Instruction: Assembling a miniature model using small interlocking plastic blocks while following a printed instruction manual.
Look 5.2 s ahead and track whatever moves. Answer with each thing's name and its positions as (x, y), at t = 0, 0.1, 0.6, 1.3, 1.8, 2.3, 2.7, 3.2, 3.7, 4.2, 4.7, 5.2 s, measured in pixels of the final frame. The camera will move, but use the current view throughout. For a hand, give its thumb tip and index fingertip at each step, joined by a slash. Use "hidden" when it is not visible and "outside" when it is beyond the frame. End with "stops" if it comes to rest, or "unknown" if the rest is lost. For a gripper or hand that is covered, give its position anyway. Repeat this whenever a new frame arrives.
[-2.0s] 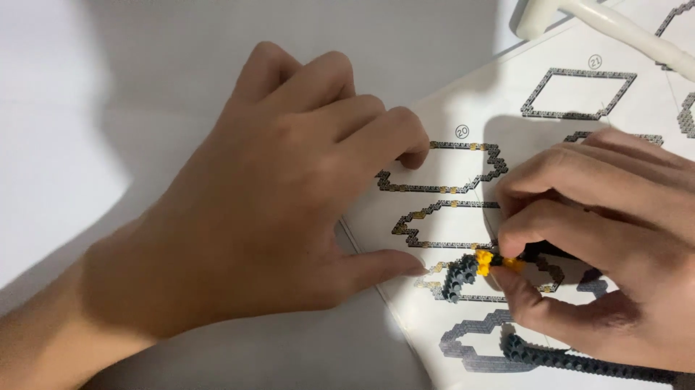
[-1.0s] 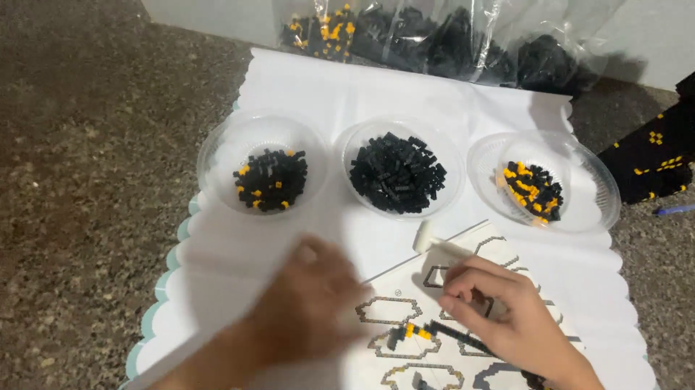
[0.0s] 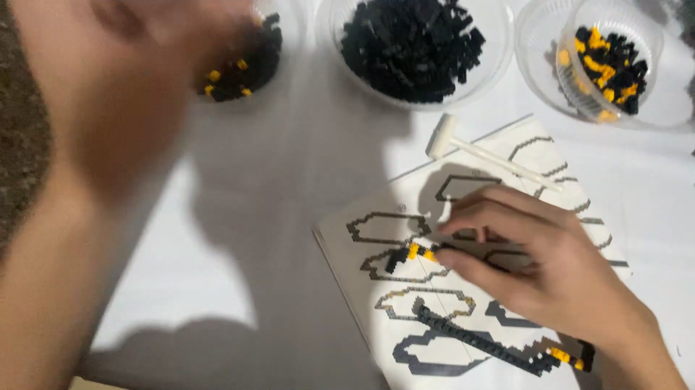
black and yellow block frame: (447, 250) (447, 250) (500, 278) (488, 288) (478, 281) (468, 274) (480, 273) (478, 275) (477, 276) (476, 277) (470, 276) (478, 258)
small black block: hidden hidden hidden hidden (393, 273) (392, 283) (409, 294) (417, 299) (417, 299) (416, 300) (410, 298) hidden
left hand: (278, 51)/(257, 44) (355, 172)/(350, 156) (414, 278)/(419, 264) (403, 267)/(411, 247) (404, 291)/(408, 250) (405, 298)/(409, 249) (411, 307)/(421, 254) (413, 313)/(426, 259) (413, 313)/(428, 261) (416, 311)/(429, 258) (409, 313)/(430, 260) (410, 265)/(422, 269)
right hand: (438, 261)/(433, 242) (420, 277)/(412, 235) (443, 283)/(440, 266) (433, 303)/(429, 303) unknown

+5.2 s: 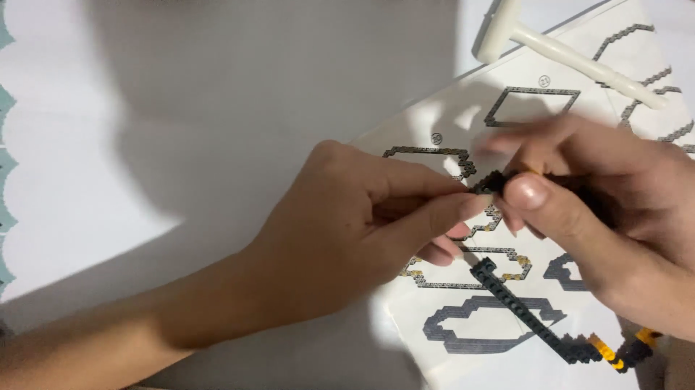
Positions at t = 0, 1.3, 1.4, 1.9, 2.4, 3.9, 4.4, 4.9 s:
black and yellow block frame: (581, 193) (542, 234) (545, 237) (565, 239) (549, 219) hidden hidden (571, 220)
small black block: hidden (425, 299) (425, 301) (431, 295) (437, 280) hidden hidden (458, 251)
left hand: (473, 208)/(481, 213) (446, 290)/(409, 313) (444, 292)/(411, 313) (415, 322)/(421, 279) (418, 224)/(399, 228) (359, 339)/(385, 167) (366, 330)/(385, 169) (473, 264)/(434, 209)
right hand: (489, 211)/(466, 189) (521, 257)/(503, 240) (529, 255)/(508, 245) (493, 252)/(489, 236) (459, 266)/(486, 190) unknown

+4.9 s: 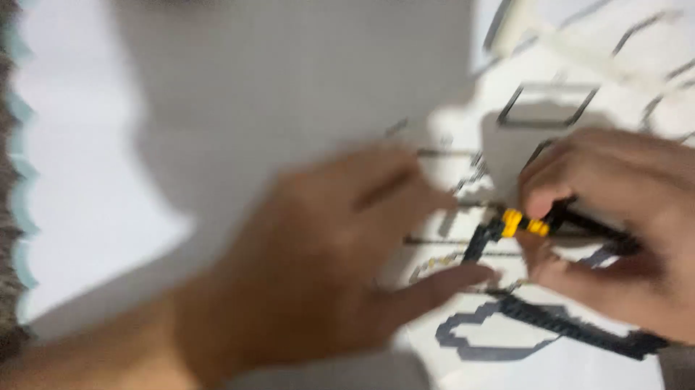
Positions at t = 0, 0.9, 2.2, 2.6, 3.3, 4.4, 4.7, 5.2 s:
black and yellow block frame: (592, 225) outside (564, 214) (651, 170) outside (574, 51) (579, 86) (580, 111)
small yellow block: hidden hidden hidden hidden (619, 271) (554, 173) (585, 181) (542, 203)
left hand: (486, 276)/(444, 217) (509, 194)/(493, 180) (494, 198)/(445, 195) (503, 171)/(502, 166) (516, 151)/(509, 135) (431, 114)/(438, 109) (451, 175)/(455, 157) (449, 200)/(468, 182)
right hand: (513, 231)/(535, 218) outside outside outside (599, 300)/(569, 261) (537, 187)/(536, 182) (571, 193)/(583, 176) (524, 215)/(508, 215)

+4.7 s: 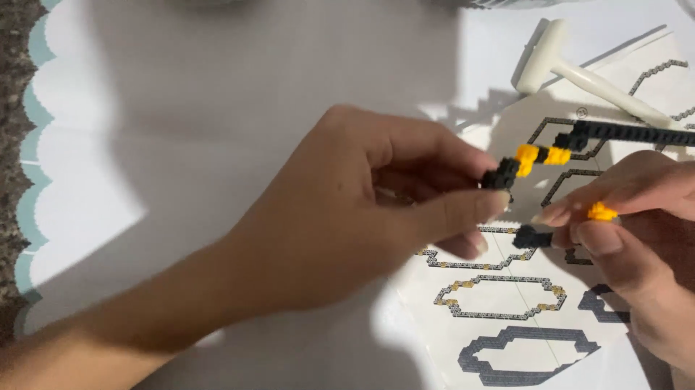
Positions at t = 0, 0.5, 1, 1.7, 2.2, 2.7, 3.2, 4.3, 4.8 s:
black and yellow block frame: (630, 133) (629, 156) (660, 171) (660, 165) (647, 167) (648, 165) (653, 158) outside outside
small black block: hidden hidden hidden (487, 248) hidden hidden hidden (516, 249) (510, 241)
small yellow block: (602, 212) (563, 232) (511, 232) (496, 241) (490, 231) (508, 228) (528, 225) (524, 239) (520, 229)
left hand: (501, 210)/(496, 189) (499, 234)/(509, 215) (480, 229)/(492, 209) (487, 241)/(502, 206) (487, 243)/(501, 215) (481, 237)/(498, 210) (478, 233)/(489, 202) (517, 241)/(511, 211) (510, 221)/(507, 197)
right hand: (588, 223)/(600, 207) (546, 243)/(527, 242) (514, 241)/(521, 232) (494, 253)/(496, 248) (489, 245)/(514, 243) unknown

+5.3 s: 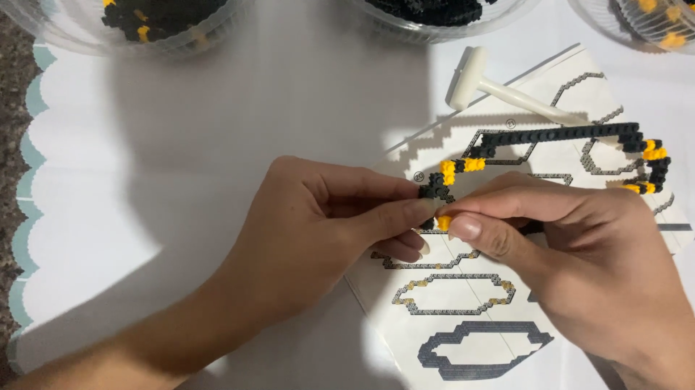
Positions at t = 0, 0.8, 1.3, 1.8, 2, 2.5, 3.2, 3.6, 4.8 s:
black and yellow block frame: (548, 135) (544, 132) (544, 133) (553, 134) (539, 130) (576, 150) outside (680, 184) (558, 166)
small black block: (428, 224) (429, 224) (430, 226) (430, 217) (430, 213) (435, 230) (441, 251) hidden hidden
small yellow block: (444, 222) (444, 223) (443, 224) (444, 219) (445, 217) (448, 232) (454, 255) hidden (412, 210)
left hand: (428, 209)/(432, 196) (429, 209)/(433, 197) (432, 213)/(433, 199) (445, 222)/(445, 219) (457, 231)/(453, 255) (453, 247)/(444, 271) (460, 265)/(415, 305) (420, 244)/(426, 250) (406, 221)/(410, 193)
right hand: (457, 221)/(446, 215) (456, 220)/(447, 217) (452, 223)/(446, 225) (450, 222)/(448, 217) (447, 230)/(440, 219) (483, 254)/(445, 231) outside outside (505, 289)/(493, 276)

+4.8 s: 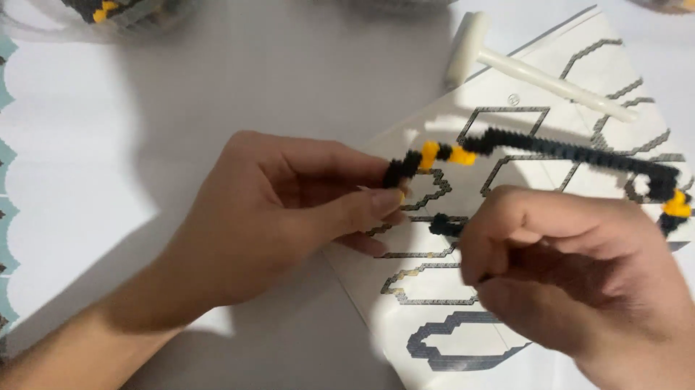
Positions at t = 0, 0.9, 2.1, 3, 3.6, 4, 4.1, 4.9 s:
black and yellow block frame: (559, 149) (570, 113) (561, 135) (539, 101) (539, 100) (541, 102) (540, 102) (535, 106)
small black block: hidden (447, 202) (422, 211) (417, 187) (419, 189) stops
left hand: (394, 210)/(401, 179) (396, 198)/(410, 173) (398, 204)/(412, 186) (397, 188)/(401, 173) (393, 189)/(403, 171) (396, 193)/(403, 173) stops
right hand: (500, 279)/(488, 265) (445, 218)/(460, 186) (429, 231)/(444, 217) (421, 193)/(424, 176) (433, 197)/(429, 181) stops

